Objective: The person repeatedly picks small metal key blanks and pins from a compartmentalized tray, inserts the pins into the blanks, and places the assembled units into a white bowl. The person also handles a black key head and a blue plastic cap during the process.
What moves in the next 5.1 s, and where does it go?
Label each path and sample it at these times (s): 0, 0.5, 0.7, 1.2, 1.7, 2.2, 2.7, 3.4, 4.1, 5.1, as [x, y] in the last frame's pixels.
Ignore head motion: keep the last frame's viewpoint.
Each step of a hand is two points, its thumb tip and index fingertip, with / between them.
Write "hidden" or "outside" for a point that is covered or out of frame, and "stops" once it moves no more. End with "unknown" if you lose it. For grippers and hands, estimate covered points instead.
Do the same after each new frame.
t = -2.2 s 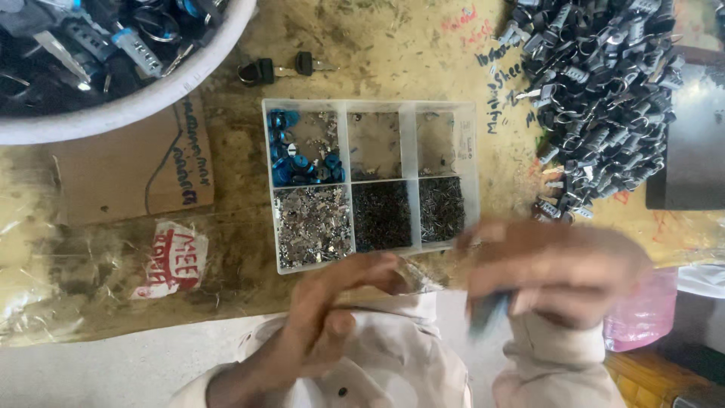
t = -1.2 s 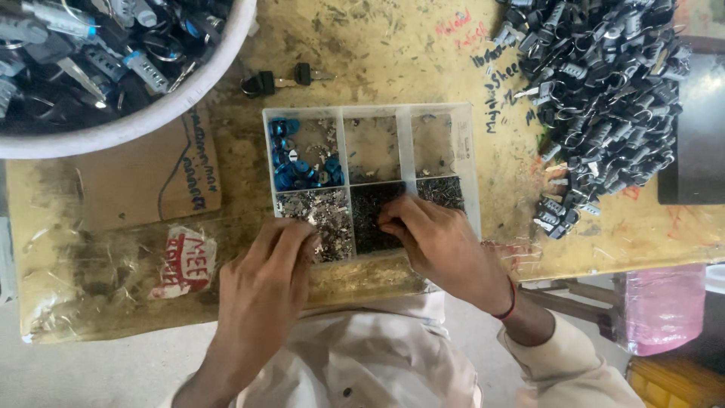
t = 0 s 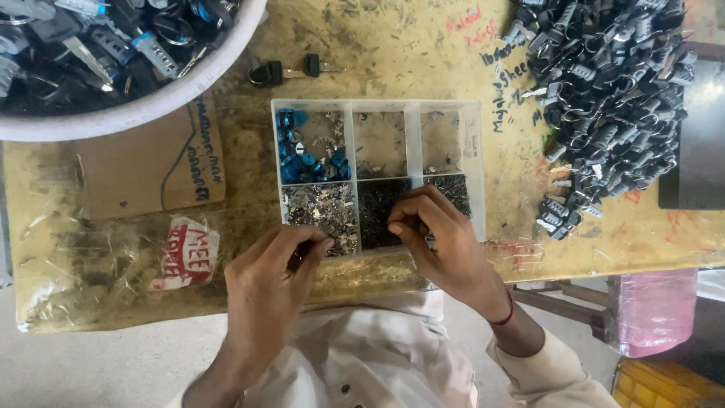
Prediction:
tiny silver metal plate: [328, 239] [379, 248] [389, 250] [387, 258] [390, 245] [391, 248] [399, 250] [390, 252] hidden hidden
left hand: [325, 246]/[321, 233] [372, 258]/[374, 241] [381, 259]/[384, 241] [379, 264]/[384, 253] [382, 249]/[383, 241] [381, 255]/[384, 243] [388, 253]/[390, 245] [382, 258]/[383, 246] [382, 276]/[385, 269] [371, 294]/[377, 285]
right hand: [396, 227]/[398, 218] [399, 244]/[386, 248] [402, 248]/[388, 254] [401, 254]/[398, 237] [452, 223]/[455, 210] [459, 213]/[450, 200] [413, 257]/[417, 245] [395, 261]/[406, 252] [397, 277]/[388, 264] [389, 297]/[386, 288]

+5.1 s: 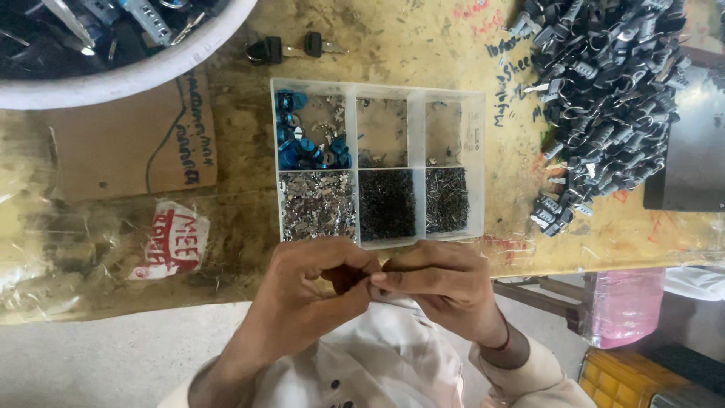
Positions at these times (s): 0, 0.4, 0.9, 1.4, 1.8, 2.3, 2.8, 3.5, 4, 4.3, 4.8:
grey lock cylinder: hidden hidden hidden [489, 151] [521, 151] [407, 262] [406, 263] [403, 247] [434, 230] [423, 242] [412, 261]
pair of black-headed keys on a ring: hidden hidden hidden [505, 165] [512, 188] [447, 264] [437, 267] [511, 170] stops
tiny silver metal plate: hidden [385, 296] [385, 258] [386, 270] [388, 262] [399, 270] [404, 269] [403, 258] [394, 239] [398, 247] [403, 260]
left hand: [368, 286]/[373, 277] [378, 296]/[384, 289] [377, 261]/[381, 259] [377, 272]/[381, 266] [380, 264]/[387, 255] [388, 271]/[399, 262] [391, 272]/[402, 258] [390, 264]/[403, 247] [383, 245]/[393, 238] [387, 250]/[398, 246] [393, 259]/[393, 258]
right hand: [384, 290]/[383, 280] [390, 302]/[397, 283] [554, 87]/[552, 86] [509, 155]/[527, 134] [531, 157]/[521, 170] [413, 273]/[427, 245] [422, 269]/[424, 251] [481, 214]/[485, 181] [449, 229]/[439, 209] [434, 239]/[427, 223] [416, 259]/[418, 244]

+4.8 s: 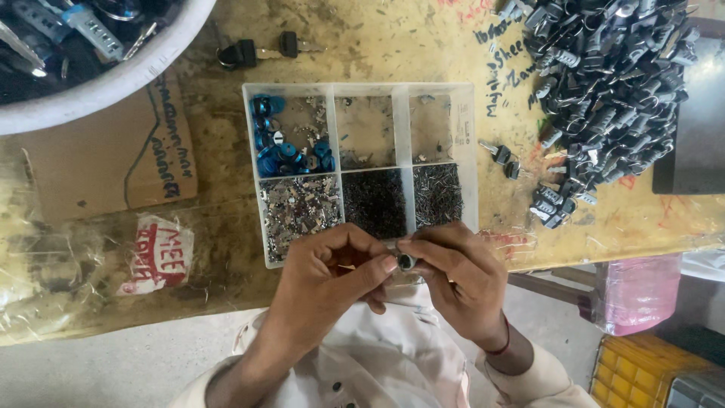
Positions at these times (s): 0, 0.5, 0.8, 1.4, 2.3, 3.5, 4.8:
grey lock cylinder: [406, 261] [402, 282] [398, 281] [393, 263] hidden [386, 234] [379, 233]
left hand: [386, 260]/[387, 258] [387, 285]/[382, 285] [382, 282]/[377, 282] [401, 276]/[391, 255] [371, 236]/[370, 227] [369, 266]/[376, 248] [374, 241]/[378, 216]
right hand: [410, 258]/[410, 243] [409, 281]/[405, 265] [406, 279]/[401, 263] [403, 273]/[401, 241] [315, 120]/[310, 104] [406, 233]/[399, 223] [497, 167]/[511, 138]

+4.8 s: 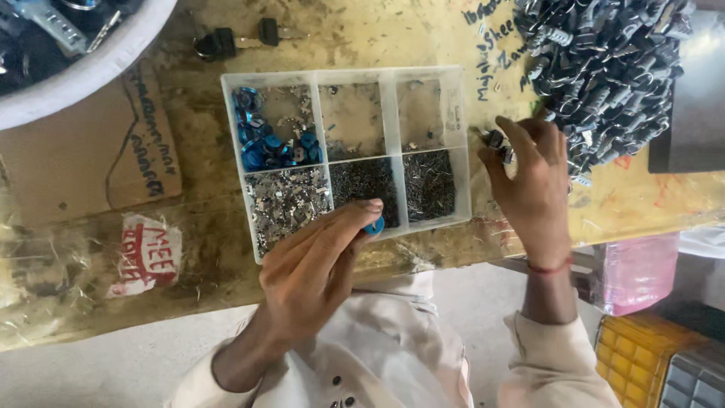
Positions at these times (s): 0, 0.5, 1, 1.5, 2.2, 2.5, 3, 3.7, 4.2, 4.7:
pair of black-headed keys on a ring: [497, 144] [516, 183] hidden hidden hidden hidden hidden hidden hidden hidden
tiny silver metal plate: hidden hidden hidden hidden hidden hidden hidden [326, 220] [337, 211] [371, 229]
left hand: [365, 231]/[368, 206] [358, 232]/[369, 204] [383, 253]/[393, 221] [381, 283]/[399, 251] [300, 230]/[294, 226] [293, 230]/[288, 222] [293, 234]/[294, 218] [317, 227]/[314, 207] [333, 215]/[335, 191] [361, 234]/[358, 214]
right hand: [490, 152]/[503, 121] [523, 168]/[508, 171] [432, 248]/[422, 217] [422, 272]/[394, 228] [376, 218]/[366, 202] [375, 216]/[370, 197] [389, 185]/[387, 177] [392, 194]/[388, 195] [406, 201]/[396, 199] [383, 222]/[366, 223]

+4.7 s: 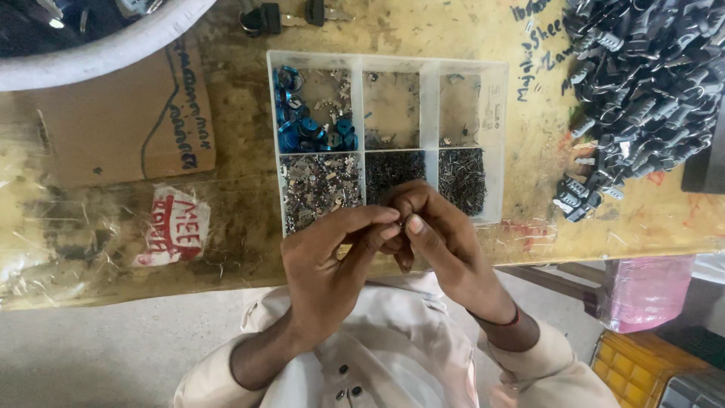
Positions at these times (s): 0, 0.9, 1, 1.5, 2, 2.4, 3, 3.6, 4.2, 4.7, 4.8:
tiny silver metal plate: [400, 223] [399, 227] [400, 229] [415, 234] [412, 237] [410, 239] [403, 238] [385, 238] [366, 238] [355, 249] [358, 247]
left hand: [389, 227]/[388, 207] [392, 231]/[396, 224] [389, 235]/[393, 228] [407, 239]/[411, 231] [402, 243]/[405, 230] [400, 244]/[406, 231] [394, 244]/[397, 229] [395, 263]/[399, 256] [358, 241]/[364, 236] [348, 249]/[355, 242] [350, 247]/[357, 240]
right hand: [412, 216]/[394, 216] [472, 202]/[472, 186] [480, 194]/[480, 183] [446, 236]/[456, 221] [422, 247]/[427, 233] [421, 246]/[426, 230] [416, 246]/[422, 232] [407, 261]/[404, 246] [555, 40]/[549, 28] [613, 135]/[618, 112] [594, 131]/[607, 97]

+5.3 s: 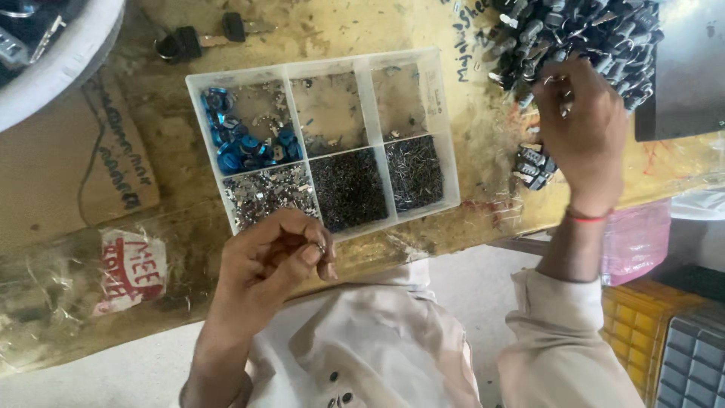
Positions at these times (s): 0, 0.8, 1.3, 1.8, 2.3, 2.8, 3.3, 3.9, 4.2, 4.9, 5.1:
grey lock cylinder: hidden [489, 111] [398, 236] [392, 245] [384, 237] [386, 229] [391, 220] [385, 242] [382, 251] [351, 217] [329, 218]
pair of black-headed keys on a ring: hidden [502, 135] [428, 236] [420, 245] [481, 139] stops
tiny silver metal plate: [321, 247] [314, 244] [390, 246] [382, 247] [382, 245] [379, 244] [369, 240] [377, 243] hidden hidden hidden
left hand: [314, 251]/[319, 244] [307, 248]/[314, 237] [382, 251]/[389, 239] [373, 253]/[386, 238] [371, 249]/[381, 236] [367, 247]/[377, 235] [356, 243]/[367, 238] [367, 246]/[367, 243] [365, 255]/[362, 256] [358, 224]/[346, 204] [331, 233]/[317, 212]
right hand: [536, 86]/[541, 81] [496, 134]/[505, 124] [420, 241]/[428, 224] [423, 246]/[412, 227] [488, 150]/[490, 122] [400, 228]/[389, 210] [403, 225]/[382, 200] [402, 229]/[381, 222] [403, 237]/[376, 233] [360, 232]/[353, 202] [351, 248]/[329, 204]

